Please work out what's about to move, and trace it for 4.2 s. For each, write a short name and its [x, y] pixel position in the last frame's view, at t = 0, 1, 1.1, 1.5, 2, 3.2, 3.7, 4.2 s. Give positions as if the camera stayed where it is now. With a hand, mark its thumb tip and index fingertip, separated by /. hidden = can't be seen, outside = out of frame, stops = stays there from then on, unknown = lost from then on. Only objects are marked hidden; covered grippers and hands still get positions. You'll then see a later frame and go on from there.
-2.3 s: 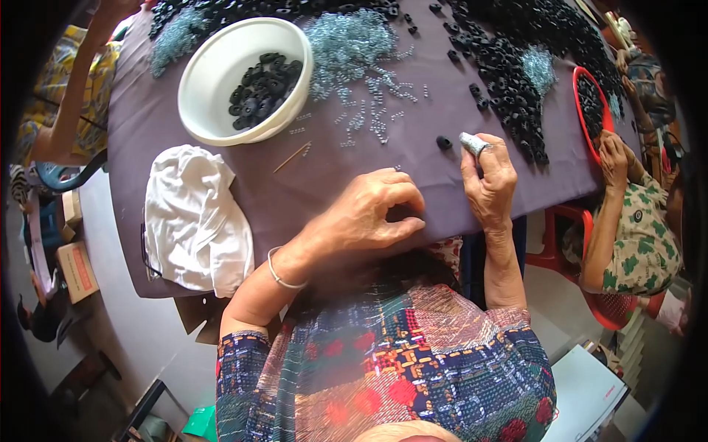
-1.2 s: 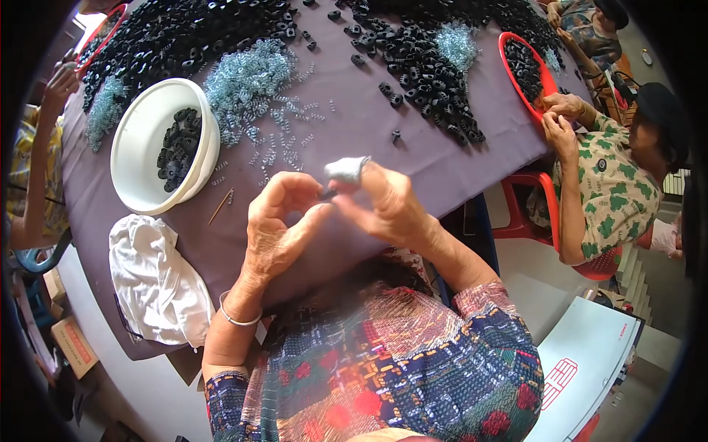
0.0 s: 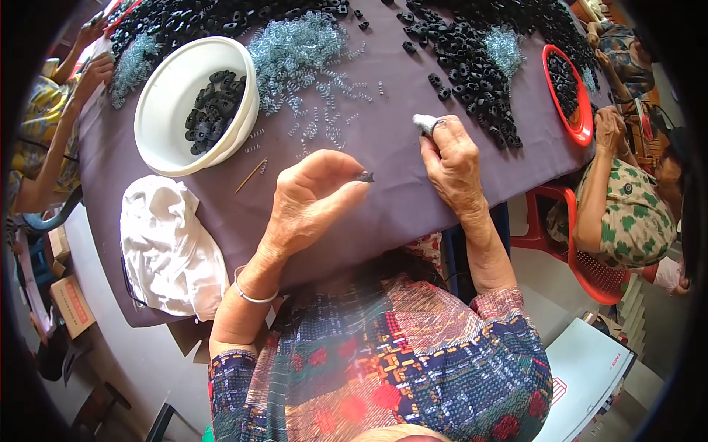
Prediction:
black plastic cord-lock housing: [366, 177] [373, 188] [373, 190] [373, 191] [379, 195] [372, 180] [362, 171] [364, 181]
left hand: [362, 189]/[359, 173] [365, 199]/[364, 187] [365, 199]/[364, 187] [366, 198]/[363, 188] [371, 203]/[368, 190] [368, 190]/[366, 180] [354, 176]/[355, 170] [357, 186]/[357, 177]
right hand: [423, 140]/[425, 128] [439, 134]/[444, 120] [436, 138]/[441, 129] [447, 98]/[452, 80] [401, 74]/[403, 53] [407, 117]/[386, 104] [420, 111]/[419, 94] [418, 110]/[417, 96]

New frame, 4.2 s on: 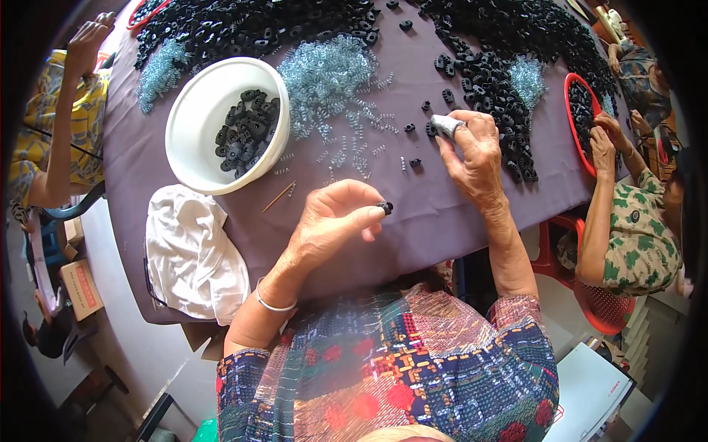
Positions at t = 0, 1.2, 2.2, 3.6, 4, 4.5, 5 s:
black plastic cord-lock housing: [385, 208] [381, 189] [364, 185] [377, 189] [379, 192] [378, 190] [372, 189]
small metal coil spring: [403, 164] [393, 184] [375, 203] stops
small metal coil spring: hidden hidden [404, 162] [384, 183] [388, 191] hidden hidden
left hand: [378, 214]/[379, 205] [375, 195]/[377, 186] [358, 190]/[362, 185] [371, 193]/[375, 186] [376, 199]/[376, 189] [374, 197]/[375, 187] [367, 194]/[372, 189]
right hand: [440, 140]/[440, 127] [403, 188]/[397, 171] [408, 172]/[417, 163] [396, 184]/[392, 168] [398, 193]/[390, 179] [392, 192]/[390, 175] [441, 175]/[438, 155]

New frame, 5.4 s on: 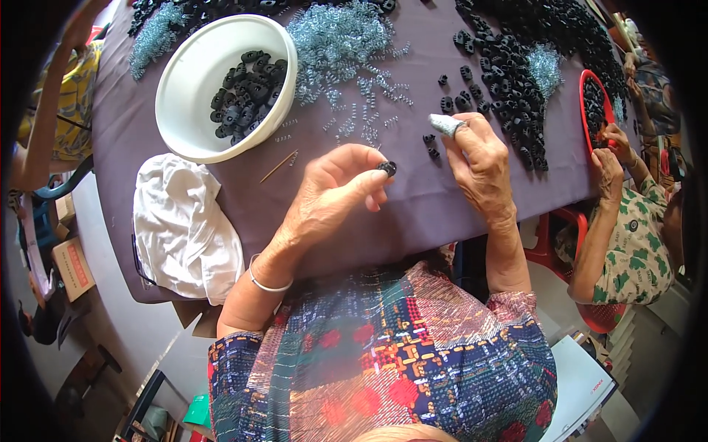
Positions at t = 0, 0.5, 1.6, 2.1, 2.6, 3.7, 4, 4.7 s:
small black plastic plunger: [434, 152] hidden [428, 139] [401, 169] [401, 173] [401, 173] [400, 173] [385, 164]
right hand: [448, 139]/[443, 124] [440, 143]/[430, 130] [424, 147]/[422, 130] [408, 165]/[399, 151] [410, 168]/[400, 156] [409, 170]/[403, 160] [406, 172]/[402, 162] [392, 164]/[388, 158]

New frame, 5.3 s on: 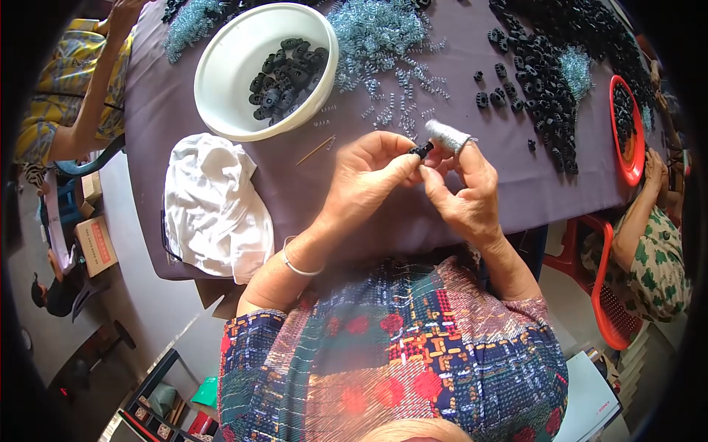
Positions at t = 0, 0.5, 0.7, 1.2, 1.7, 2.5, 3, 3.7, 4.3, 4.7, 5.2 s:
black plastic cord-lock housing: [420, 151] [418, 151] [419, 155] [419, 158] [411, 141] [257, 86] hidden hidden hidden hidden hidden
black plastic cord-lock housing: [482, 99] [482, 99] [482, 99] [482, 99] [482, 99] [482, 99] [481, 98] [433, 159] [412, 151] [398, 135] [411, 149]
small metal coil spring: hidden hidden hidden hidden [419, 169] [419, 169] [419, 169] [419, 169] [419, 169] [419, 169] [437, 151]
left hand: [413, 156]/[413, 150] [407, 150]/[412, 147] [409, 155]/[412, 155] [408, 157]/[412, 155] [393, 150]/[394, 137] [262, 93]/[248, 83] [294, 102]/[284, 88] [423, 160]/[429, 150] [395, 147]/[405, 137] [382, 135]/[392, 126] [401, 146]/[406, 140]
right hand: [424, 171]/[428, 132] [416, 163]/[428, 128] [416, 171]/[429, 158] [415, 174]/[423, 156] [483, 150]/[486, 134] [499, 121]/[507, 118] [478, 106]/[485, 88] [440, 175]/[452, 154] [447, 169]/[457, 150] [428, 178]/[433, 166] [449, 156]/[451, 142]

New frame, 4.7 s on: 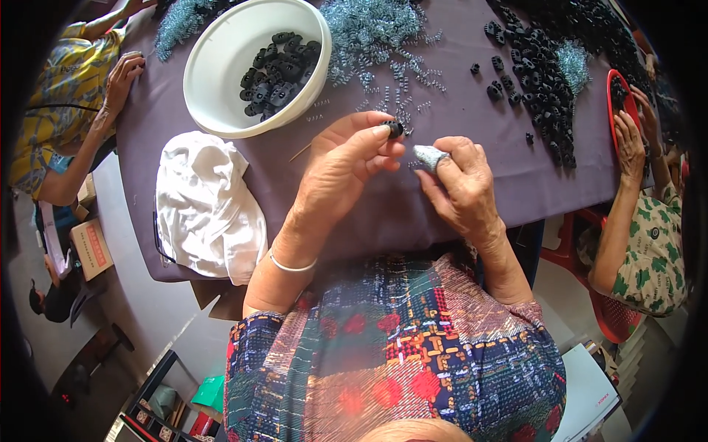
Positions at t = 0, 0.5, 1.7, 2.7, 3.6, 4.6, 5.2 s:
black plastic cord-lock housing: [394, 129] [408, 143] [432, 167] [427, 161] [437, 169] stops
small black plastic plunger: [465, 144] [465, 144] [465, 144] [465, 144] [457, 168] [447, 169] [439, 169]
small metal coil spring: [415, 165] [434, 146] [442, 169] hidden hidden hidden hidden
left hand: [377, 130]/[387, 120] [397, 141]/[402, 135] [414, 164]/[425, 160] [413, 160]/[421, 157] [427, 171]/[432, 165] stops
right hand: [424, 173]/[430, 161] [447, 151]/[449, 136] [441, 178]/[448, 130] [484, 151]/[490, 136] [462, 172]/[462, 154] [451, 173]/[449, 155] [446, 173]/[445, 159]

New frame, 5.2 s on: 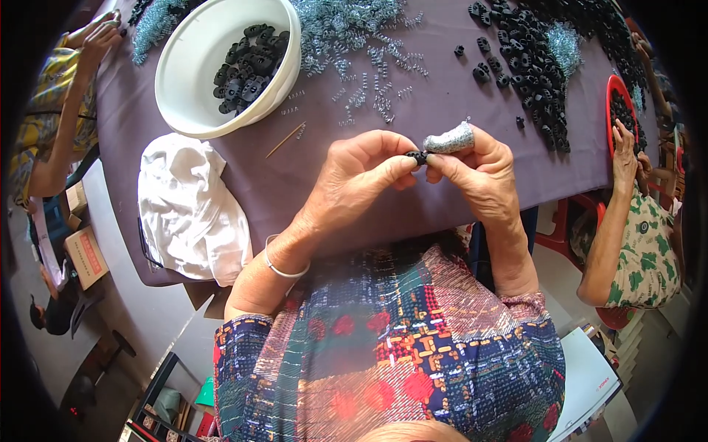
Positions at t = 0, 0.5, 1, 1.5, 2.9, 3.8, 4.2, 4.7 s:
black plastic cord-lock housing: [416, 158] [411, 155] [413, 144] [409, 141] [406, 143] [412, 152] [233, 81] hidden
small black plastic plunger: [424, 157] [418, 154] [421, 140] [416, 135] [412, 138] hidden hidden hidden
left hand: [414, 161]/[416, 154] [411, 160]/[412, 151] [408, 149]/[412, 140] [397, 140]/[403, 137] [394, 140]/[399, 139] [401, 157]/[403, 148] [238, 91]/[225, 78] [383, 137]/[386, 116]
right hand: [430, 160]/[429, 145] [425, 158]/[423, 148] [423, 152]/[424, 127] [402, 159]/[422, 114] [436, 144]/[442, 111] [450, 145]/[435, 124] [452, 148]/[448, 129] [477, 121]/[484, 107]

